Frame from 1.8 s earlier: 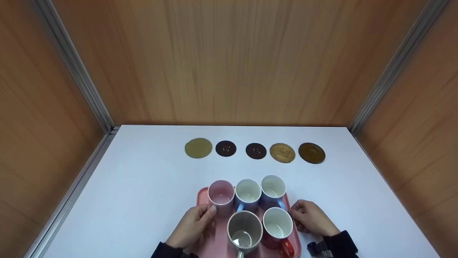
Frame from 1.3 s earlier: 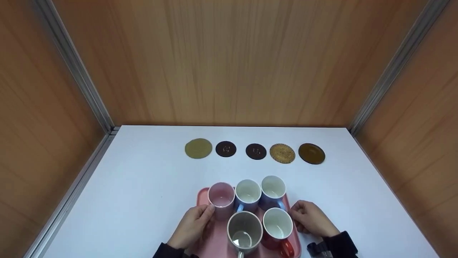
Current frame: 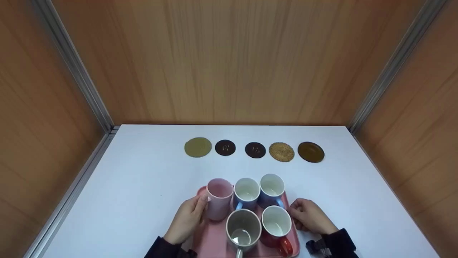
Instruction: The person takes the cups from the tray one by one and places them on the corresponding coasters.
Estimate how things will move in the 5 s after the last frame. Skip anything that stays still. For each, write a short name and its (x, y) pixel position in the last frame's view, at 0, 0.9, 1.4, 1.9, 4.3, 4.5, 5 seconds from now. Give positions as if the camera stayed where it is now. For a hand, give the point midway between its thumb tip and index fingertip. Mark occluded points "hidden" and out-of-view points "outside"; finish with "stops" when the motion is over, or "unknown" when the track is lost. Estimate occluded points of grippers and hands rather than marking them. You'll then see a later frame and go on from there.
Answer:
pink mug: (219, 198) (196, 138) stops
left hand: (203, 202) (190, 143) stops

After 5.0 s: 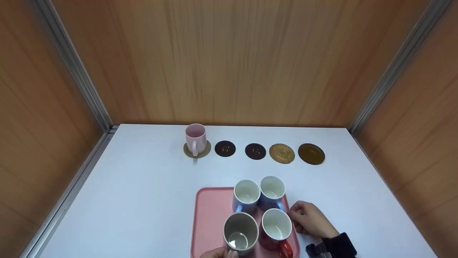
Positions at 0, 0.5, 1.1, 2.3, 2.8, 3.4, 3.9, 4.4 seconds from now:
large beige mug: (240, 234) (240, 234) (239, 234) (236, 234) (232, 233) (226, 231) (230, 232) (207, 214)
left hand: outside outside (233, 257) (222, 252) unknown

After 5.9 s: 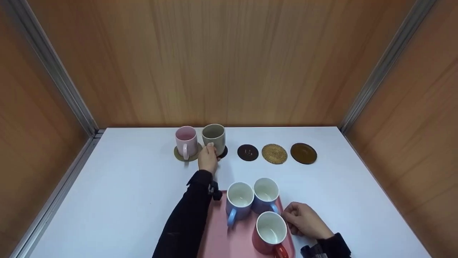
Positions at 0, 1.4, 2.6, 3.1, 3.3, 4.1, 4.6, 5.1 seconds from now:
left hand: (210, 148) (222, 212) (232, 221) (232, 222) (232, 222) (231, 228) stops

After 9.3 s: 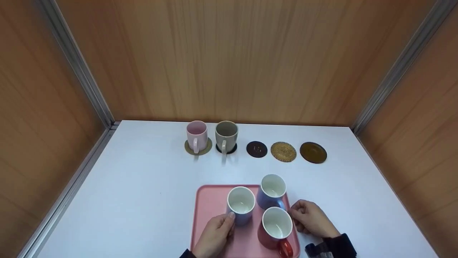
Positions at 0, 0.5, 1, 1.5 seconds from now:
left hand: (230, 223) (226, 220) (221, 216) unknown

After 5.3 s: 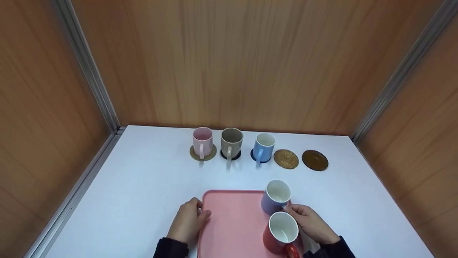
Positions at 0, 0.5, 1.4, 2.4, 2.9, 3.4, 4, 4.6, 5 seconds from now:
light blue mug: (276, 196) (278, 196) (283, 196) (292, 147) (292, 150) stops
right hand: (280, 212) (283, 210) (294, 205) (296, 153) (295, 156) (292, 159) (295, 177) (295, 222) (290, 237)

